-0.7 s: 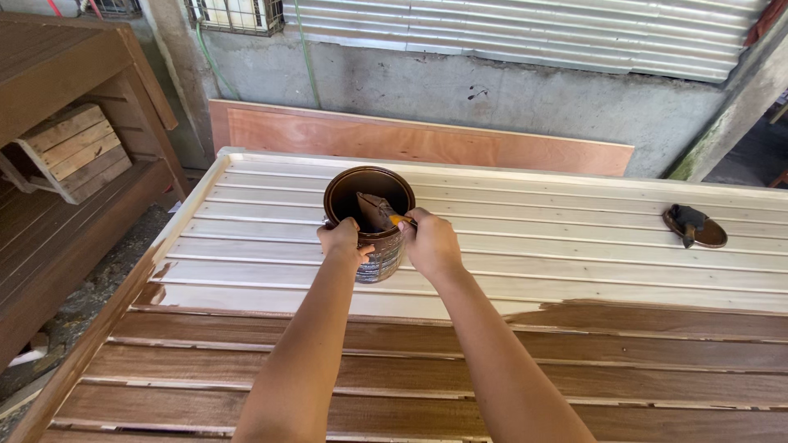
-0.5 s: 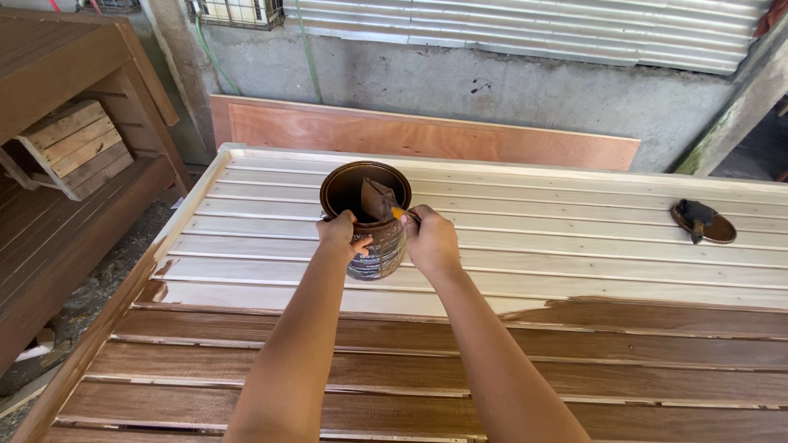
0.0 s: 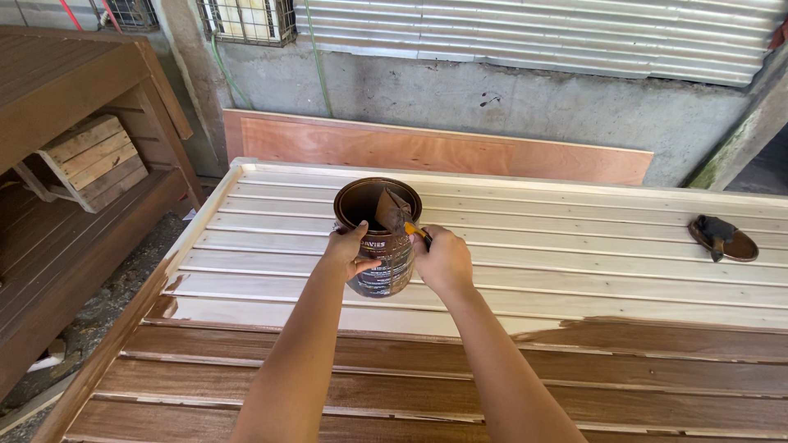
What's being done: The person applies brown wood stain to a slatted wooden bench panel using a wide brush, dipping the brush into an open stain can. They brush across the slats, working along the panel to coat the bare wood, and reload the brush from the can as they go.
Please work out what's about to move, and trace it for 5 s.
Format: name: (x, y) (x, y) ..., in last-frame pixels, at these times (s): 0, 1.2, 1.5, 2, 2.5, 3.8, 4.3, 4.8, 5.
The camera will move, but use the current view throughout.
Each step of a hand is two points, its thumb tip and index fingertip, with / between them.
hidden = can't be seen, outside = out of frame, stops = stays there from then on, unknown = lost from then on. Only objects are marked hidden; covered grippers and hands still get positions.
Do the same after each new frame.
wide paintbrush with yellow and black handle: (405, 224) (441, 243) (490, 312) (484, 349) (604, 367) (436, 343) (586, 356) (295, 331) (231, 333)
left hand: (372, 213)/(364, 224) (382, 294)/(361, 246) (392, 290)/(350, 252) (401, 329)/(377, 293) (417, 406)/(396, 352) (459, 431)/(425, 376) (407, 411)/(377, 365) (255, 428)/(230, 376) (213, 431)/(188, 381)
right hand: (413, 236)/(421, 243) (464, 254)/(450, 266) (515, 324)/(504, 331) (498, 357)/(495, 362) (615, 378)/(612, 375) (448, 348)/(442, 344) (600, 373)/(598, 367) (301, 337)/(304, 331) (241, 333)/(245, 328)

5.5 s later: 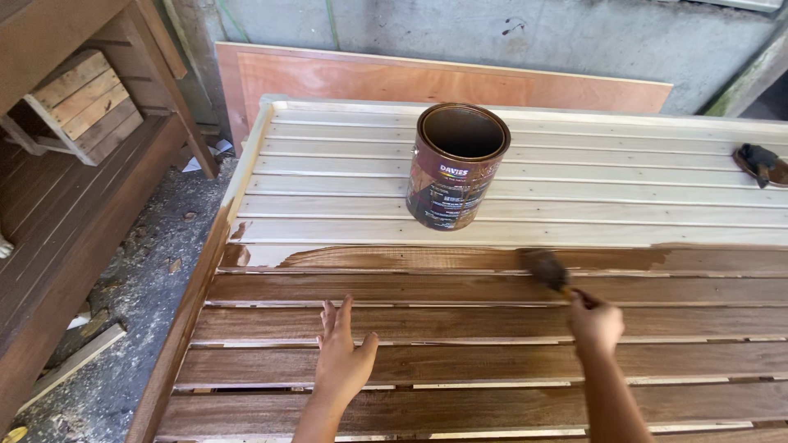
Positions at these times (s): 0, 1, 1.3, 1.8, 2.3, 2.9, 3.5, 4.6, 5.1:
wide paintbrush with yellow and black handle: (559, 282) (528, 269) (582, 282) (335, 274) (515, 287) (273, 266) (296, 260) (256, 256) (332, 261)
left hand: (375, 335)/(345, 294) (385, 342)/(352, 305) (392, 345)/(361, 309) (328, 354)/(291, 318) (339, 328)/(303, 293) (288, 360)/(250, 326) (268, 345)/(224, 314) (238, 361)/(195, 330) (269, 345)/(228, 311)
right hand: (573, 299)/(578, 304) (545, 284)/(546, 283) (592, 296)/(592, 293) (343, 283)/(343, 279) (529, 298)/(533, 300) (282, 263)/(283, 260) (308, 263)/(307, 260) (284, 274)/(265, 258) (342, 287)/(340, 271)

